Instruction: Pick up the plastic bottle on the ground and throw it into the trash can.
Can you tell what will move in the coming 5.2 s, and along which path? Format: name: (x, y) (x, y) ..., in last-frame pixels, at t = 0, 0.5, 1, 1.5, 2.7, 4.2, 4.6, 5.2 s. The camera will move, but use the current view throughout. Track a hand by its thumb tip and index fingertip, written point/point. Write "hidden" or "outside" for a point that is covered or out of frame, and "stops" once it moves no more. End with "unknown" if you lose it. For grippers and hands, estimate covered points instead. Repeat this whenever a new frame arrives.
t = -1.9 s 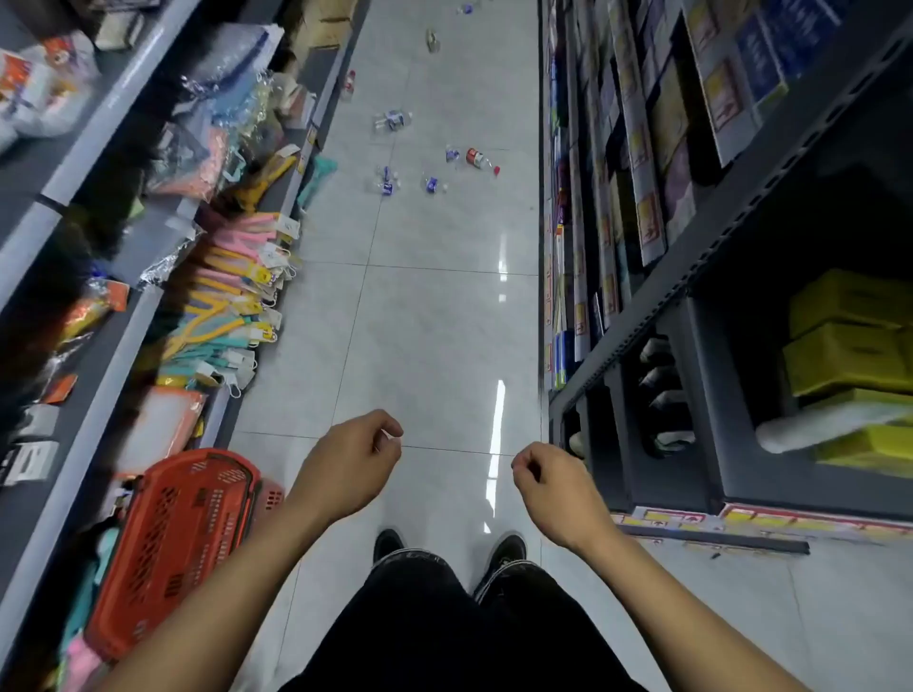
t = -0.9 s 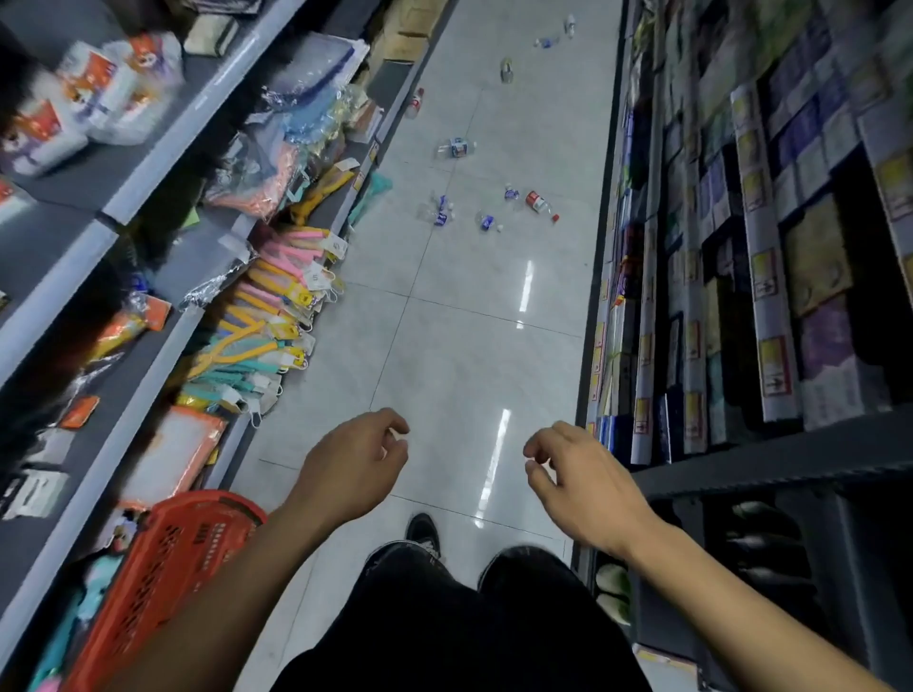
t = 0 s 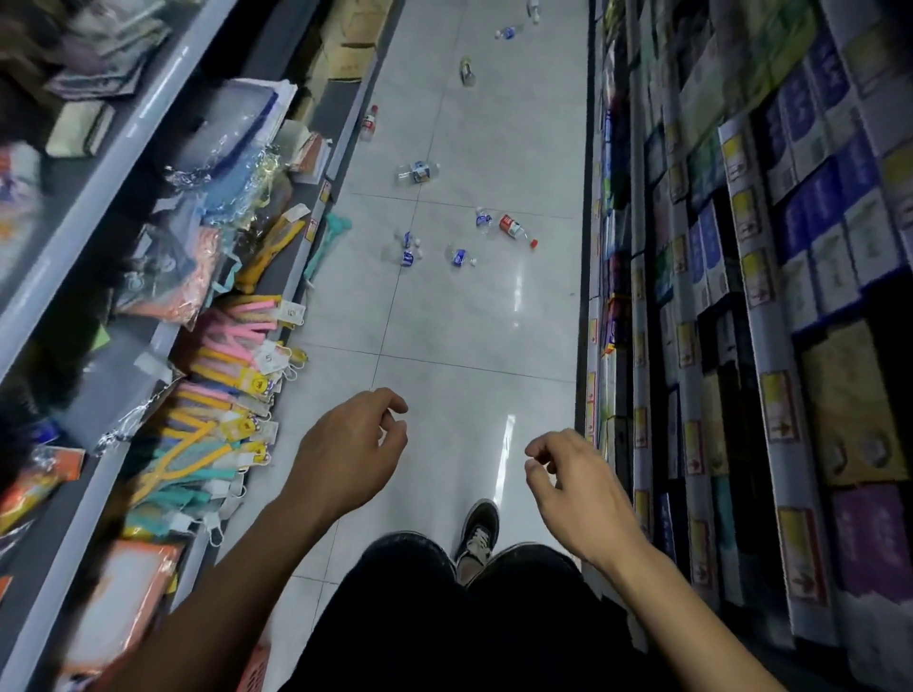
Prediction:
crushed clear bottle with blue label: (484, 220) (484, 220) (484, 220) (484, 220) (484, 220) (488, 208) (487, 143) outside
clear bottle with red and white label: (515, 230) (515, 230) (515, 230) (515, 230) (515, 230) (514, 220) (520, 160) (538, 17)
left hand: (395, 418)/(404, 410) (371, 317)/(376, 313) (383, 163)/(388, 158) (442, 60)/(447, 60) outside (490, 211)/(485, 213) (485, 150)/(483, 148) outside
right hand: (532, 460)/(526, 458) (503, 253)/(499, 256) (489, 184)/(486, 186) (527, 121)/(525, 122) (514, 5)/(513, 9) (510, 222)/(520, 215) (518, 162)/(529, 153) (537, 11)/(555, 0)

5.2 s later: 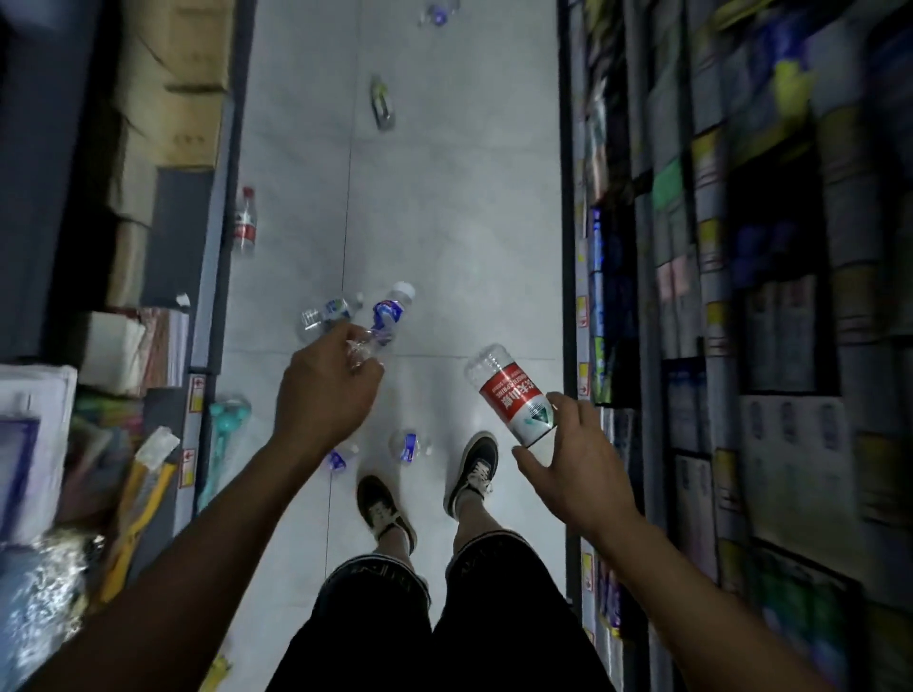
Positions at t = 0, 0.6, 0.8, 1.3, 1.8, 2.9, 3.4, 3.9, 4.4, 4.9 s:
crushed clear bottle with blue label: (382, 320) (411, 270) (373, 241) (266, 52) outside outside outside outside outside outside
clear bottle with red and white label: (512, 398) (579, 328) (549, 253) (448, 20) outside outside outside outside outside outside
left hand: (370, 360)/(370, 350) (400, 312)/(398, 291) (367, 285)/(359, 261) (266, 93)/(258, 66) outside outside outside outside outside outside
right hand: (515, 446)/(546, 397) (579, 384)/(613, 331) (556, 310)/(585, 253) (454, 78)/(485, 20) outside outside outside outside outside outside

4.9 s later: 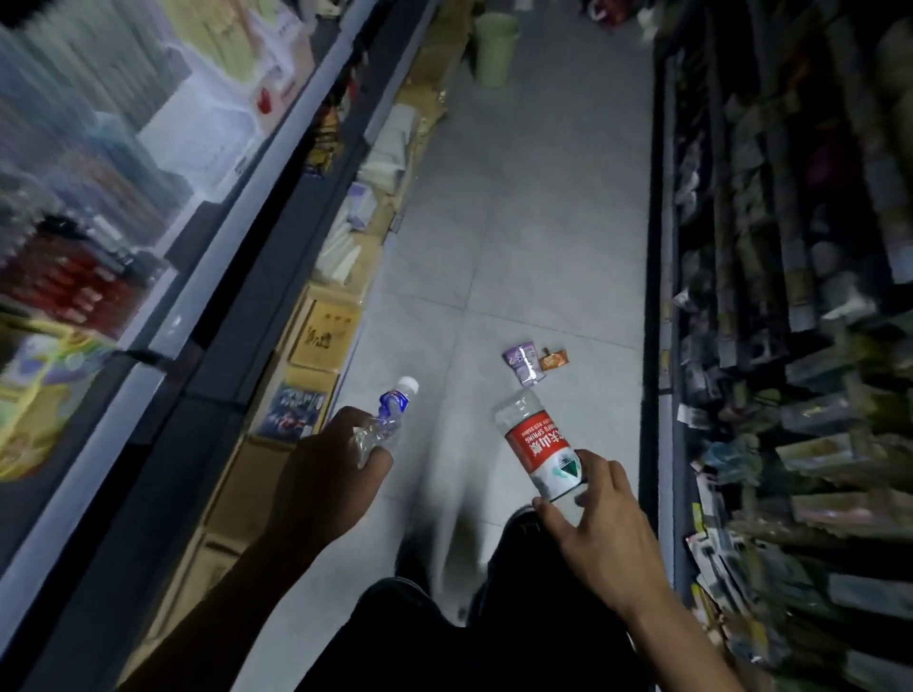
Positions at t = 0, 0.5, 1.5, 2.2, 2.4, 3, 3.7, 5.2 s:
crushed clear bottle with blue label: (387, 417) (524, 229) (463, 24) outside outside outside outside outside
clear bottle with red and white label: (541, 447) (621, 295) (557, 75) (610, 1) outside outside outside outside
left hand: (384, 449)/(369, 439) (516, 254)/(509, 237) (457, 41)/(454, 34) outside outside outside outside outside
right hand: (537, 501)/(572, 454) (615, 326)/(646, 304) (553, 95)/(577, 83) (605, 14)/(627, 10) outside outside outside outside

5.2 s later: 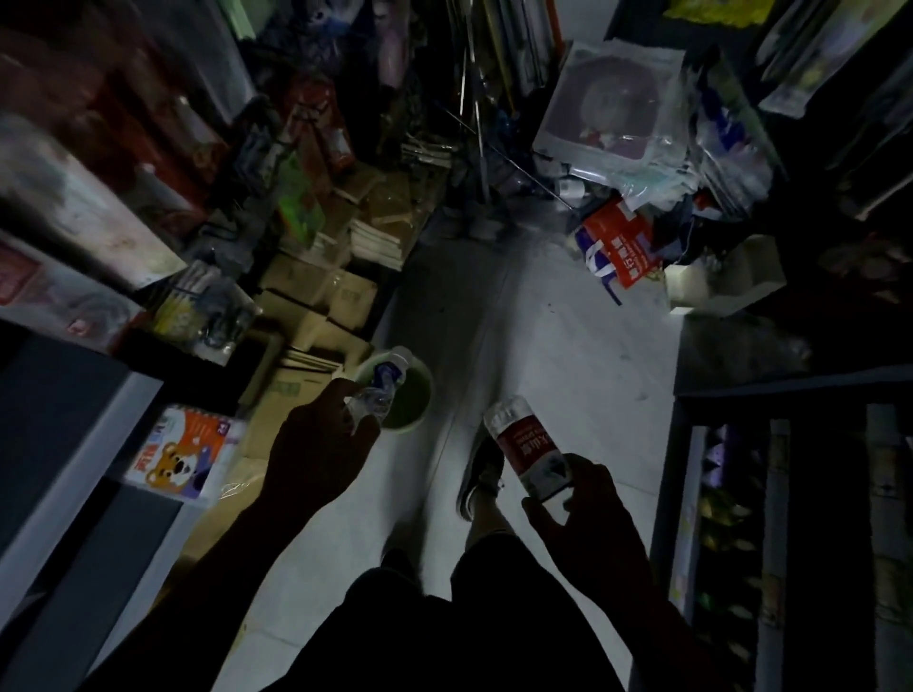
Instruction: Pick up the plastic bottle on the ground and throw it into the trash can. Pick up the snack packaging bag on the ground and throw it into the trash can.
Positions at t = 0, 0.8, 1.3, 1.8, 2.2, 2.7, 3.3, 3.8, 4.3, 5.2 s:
crushed clear bottle with blue label: (379, 387) (373, 343) (391, 396) hidden hidden hidden hidden hidden hidden hidden
clear bottle with red and white label: (529, 449) (427, 360) (408, 391) (399, 388) (399, 388) (399, 388) hidden hidden hidden hidden
left hand: (374, 412)/(362, 391) (374, 349)/(367, 353) (397, 391)/(386, 396) (388, 396)/(386, 400) (378, 334)/(388, 348) (398, 311)/(381, 313) (341, 668)/(308, 670) outside outside outside
right hand: (522, 499)/(555, 456) (433, 377)/(448, 359) (406, 401)/(418, 391) (407, 397)/(423, 382) (420, 356)/(431, 339) (468, 324)/(467, 298) (411, 539)/(377, 499) outside outside outside

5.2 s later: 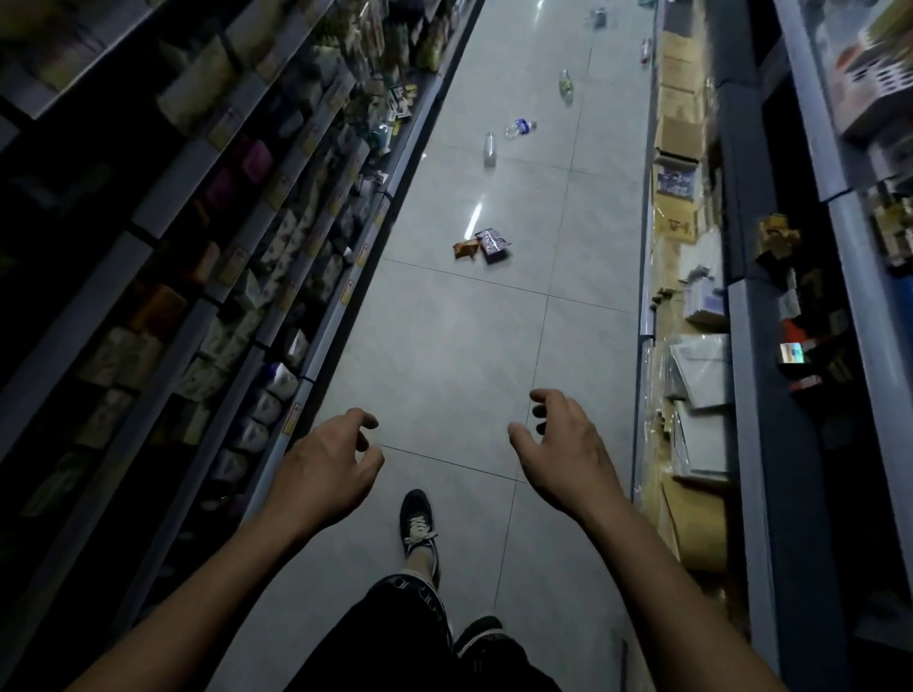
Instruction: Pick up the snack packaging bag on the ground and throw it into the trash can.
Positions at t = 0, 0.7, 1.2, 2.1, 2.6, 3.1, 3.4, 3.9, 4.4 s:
left hand: (378, 438)/(375, 416) (450, 226)/(452, 218) (492, 136)/(489, 133) (460, 17)/(458, 18) outside (501, 28)/(497, 34) (490, 107)/(485, 114) (479, 232)/(470, 224) (479, 229)/(472, 225)
right hand: (513, 417)/(533, 388) (537, 298)/(557, 288) (579, 165)/(589, 163) (534, 40)/(542, 43) (560, 25)/(565, 32) (541, 61)/(543, 70) (509, 141)/(514, 150) (493, 235)/(502, 241) (500, 227)/(502, 231)

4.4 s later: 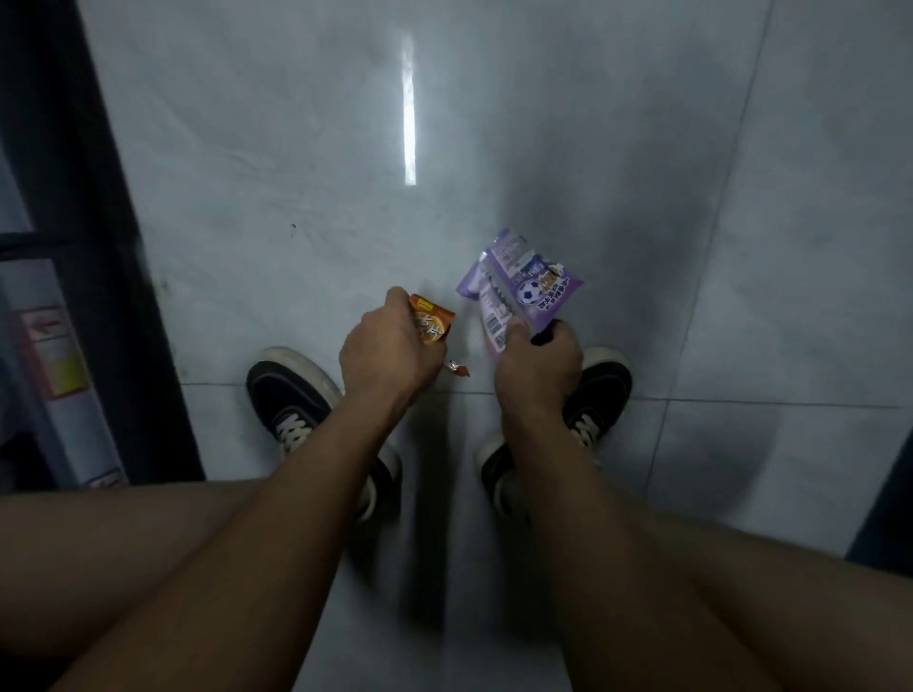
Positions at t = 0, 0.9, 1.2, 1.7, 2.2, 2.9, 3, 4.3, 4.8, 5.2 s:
purple snack bag: (516, 288) hidden hidden hidden hidden hidden hidden outside outside outside

